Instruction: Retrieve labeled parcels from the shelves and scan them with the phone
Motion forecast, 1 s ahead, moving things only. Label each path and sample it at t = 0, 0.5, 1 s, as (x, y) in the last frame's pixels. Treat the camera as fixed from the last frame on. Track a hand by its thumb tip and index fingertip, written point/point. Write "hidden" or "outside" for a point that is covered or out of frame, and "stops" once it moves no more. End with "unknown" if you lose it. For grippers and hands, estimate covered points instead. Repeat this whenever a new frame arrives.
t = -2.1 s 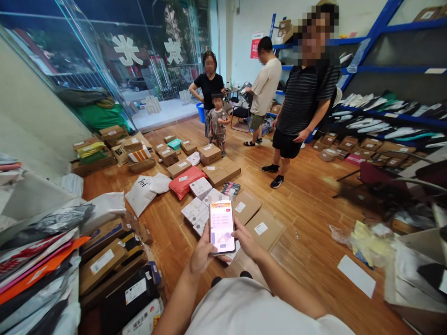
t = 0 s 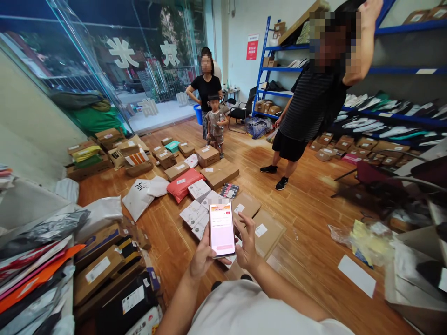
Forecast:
right hand: (237, 246)/(236, 220) (232, 242)/(230, 218) (219, 247)/(215, 223)

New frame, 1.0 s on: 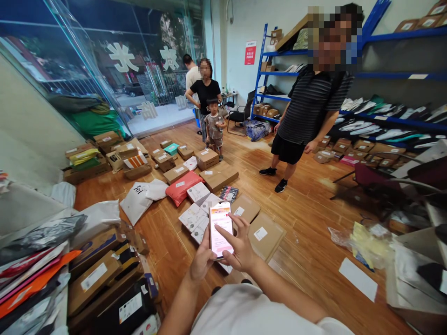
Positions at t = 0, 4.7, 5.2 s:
smartphone: (221, 230) (237, 242) (233, 233)
right hand: (221, 253)/(216, 228) (256, 253)/(224, 223) (250, 241)/(225, 217)

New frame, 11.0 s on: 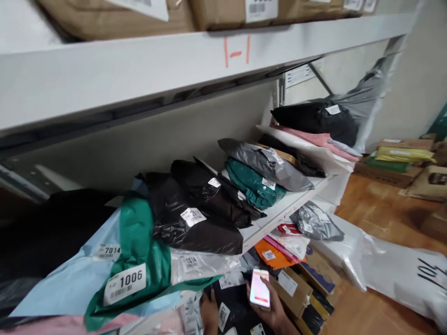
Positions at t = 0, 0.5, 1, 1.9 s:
smartphone: (261, 289) (293, 313) outside (294, 200)
large dark gray plastic parcel: (236, 307) (238, 298) stops
left hand: (211, 291)/(215, 289) outside outside (246, 178)/(233, 180)

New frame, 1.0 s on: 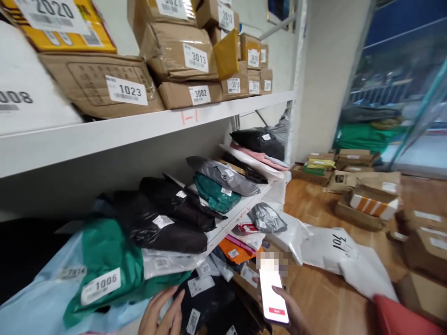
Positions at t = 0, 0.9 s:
smartphone: (273, 293) (241, 201)
left hand: (173, 309)/(183, 296) (208, 188)/(198, 191)
right hand: (270, 286)/(259, 283) (242, 203)/(231, 202)

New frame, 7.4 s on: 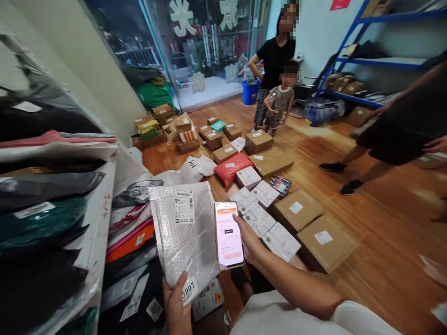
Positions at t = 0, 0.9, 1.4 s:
smartphone: (228, 234) outside hidden
white bubble mailer labeled 3007: (184, 237) (342, 248) outside
left hand: (188, 270)/(176, 268) (345, 284)/(316, 262) outside
right hand: (234, 215)/(224, 221) outside unknown

